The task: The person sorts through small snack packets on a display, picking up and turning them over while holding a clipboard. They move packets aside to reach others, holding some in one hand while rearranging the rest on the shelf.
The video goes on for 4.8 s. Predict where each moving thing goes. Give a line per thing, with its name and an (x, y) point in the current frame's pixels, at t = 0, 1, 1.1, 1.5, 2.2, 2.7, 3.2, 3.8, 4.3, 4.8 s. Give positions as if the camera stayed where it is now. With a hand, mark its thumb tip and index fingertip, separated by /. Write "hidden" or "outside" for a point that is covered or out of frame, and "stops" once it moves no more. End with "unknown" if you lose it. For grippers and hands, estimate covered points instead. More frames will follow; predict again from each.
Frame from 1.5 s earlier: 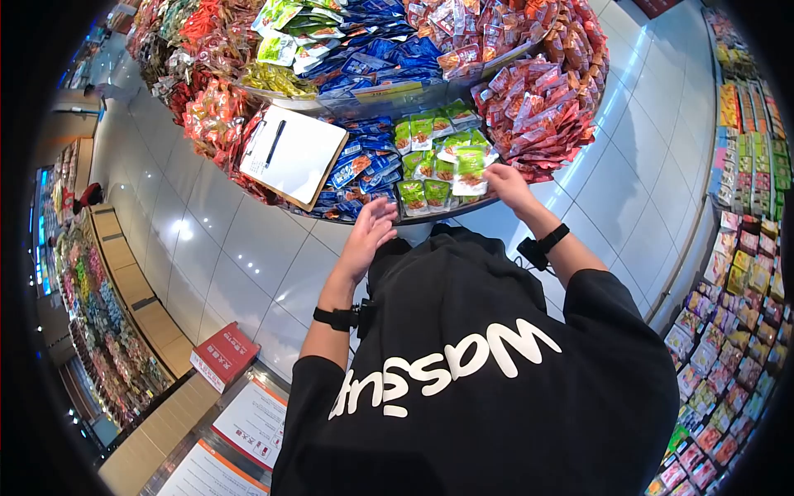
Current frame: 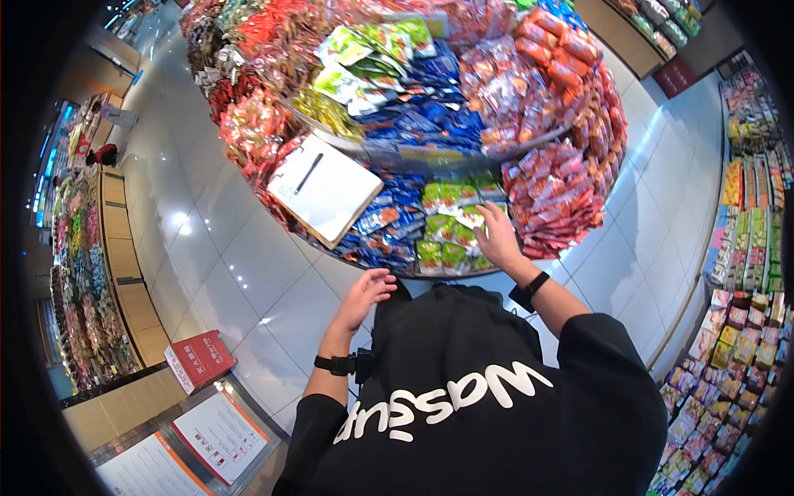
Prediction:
bunch of green snack packets: (413, 40) (397, 38) (395, 39) (401, 44) (467, 53) (446, 164) (472, 234) (425, 269) (363, 258) (323, 236)
left hand: (382, 281)/(388, 272) (274, 244)/(286, 236) (274, 241)/(285, 234) (271, 238)/(281, 231) (313, 243)/(323, 235) (396, 222)/(390, 188) (444, 235)/(458, 229) (413, 269)/(418, 254) (353, 250)/(365, 238) (310, 228)/(332, 219)
right hand: (477, 230)/(480, 207) (388, 54)/(401, 43) (387, 51)/(402, 46) (402, 43)/(413, 41) (477, 51)/(481, 48) (479, 155)/(468, 151) (488, 236)/(480, 234) (443, 290)/(446, 282) (377, 280)/(383, 271) (384, 287)/(390, 288)

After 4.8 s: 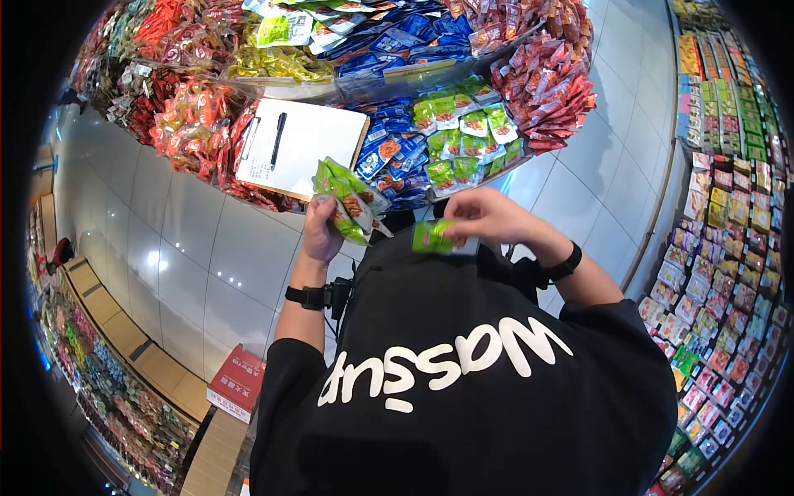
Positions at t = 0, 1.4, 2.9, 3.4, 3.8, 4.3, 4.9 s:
bunch of green snack packets: (347, 201) (379, 206) (507, 193) (497, 203) (488, 212) (489, 217) (514, 205)
green snack packet: (442, 237) (481, 167) (489, 149) (478, 165) (460, 168) (469, 171) (469, 171)
green snack packet: hidden hidden (500, 166) (486, 180) (476, 191) (480, 194) (521, 168)
left hand: (326, 198)/(344, 177) (366, 205)/(372, 187) (506, 182)/(497, 173) (495, 193)/(485, 183) (485, 203)/(476, 193) (487, 208)/(480, 202) (522, 189)/(512, 179)
right hand: (448, 231)/(450, 229) (497, 173)/(499, 170) (543, 149)/(540, 142) (528, 168)/(526, 164) (498, 169)/(502, 166) (487, 167)/(486, 158) (531, 167)/(514, 151)

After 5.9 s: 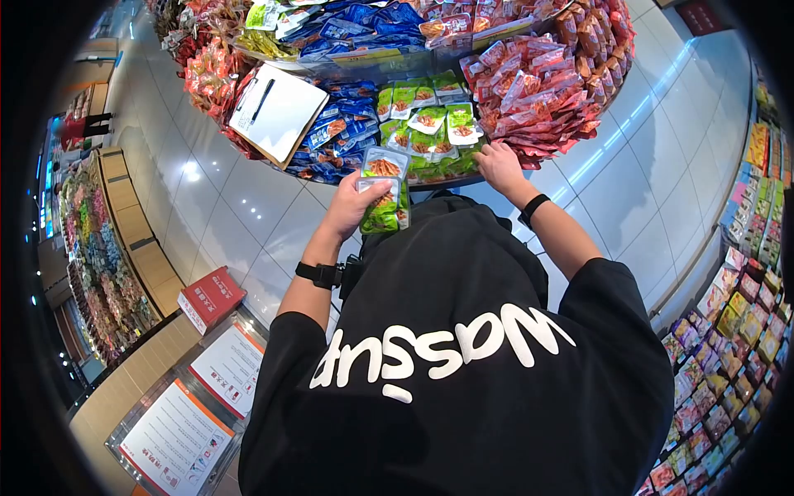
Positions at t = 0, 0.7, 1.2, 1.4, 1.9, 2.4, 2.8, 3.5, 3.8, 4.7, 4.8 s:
bunch of green snack packets: (385, 195) (372, 196) (313, 200) (292, 198) (280, 193) (268, 189) (284, 185) (376, 169) (384, 173) (386, 202) (386, 202)
green snack packet: (385, 166) (384, 163) (433, 141) (429, 145) (407, 138) (415, 141) stops
green snack packet: hidden hidden hidden hidden hidden hidden hidden hidden (400, 157) (415, 153) (411, 170)
left hand: (388, 182)/(391, 175) (382, 179)/(387, 169) (318, 181)/(326, 175) (298, 179)/(305, 173) unknown
right hand: (480, 165)/(480, 159) (393, 156)/(389, 151) (434, 145)/(440, 145) (435, 156)/(447, 162) (397, 136)/(394, 127) (419, 140)/(420, 132) (420, 139)/(422, 135) (402, 170)/(399, 169) (418, 182)/(420, 178) (433, 174)/(419, 135) (425, 184)/(411, 150)

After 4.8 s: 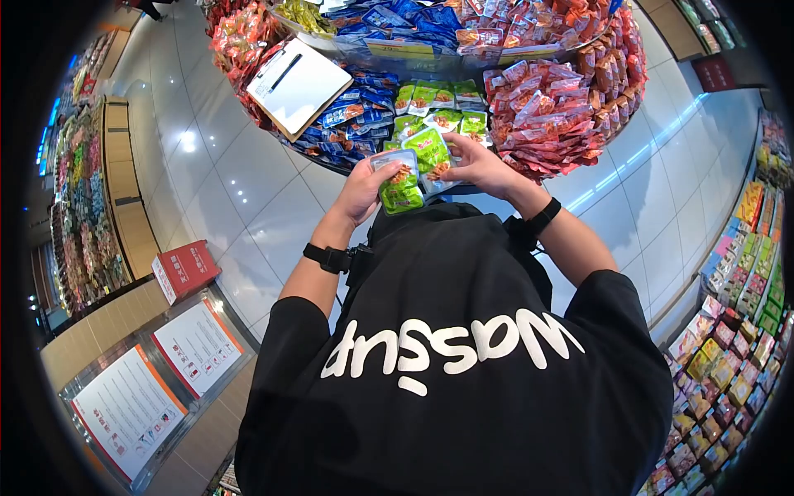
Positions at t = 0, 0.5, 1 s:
bunch of green snack packets: (398, 182) (387, 190) (384, 192)
green snack packet: (428, 156) (472, 135) (470, 131)
left hand: (399, 163)/(408, 158) (385, 172)/(389, 166) (382, 182)/(387, 172)
right hand: (440, 171)/(431, 139) (478, 136)/(479, 127) (473, 137)/(472, 131)

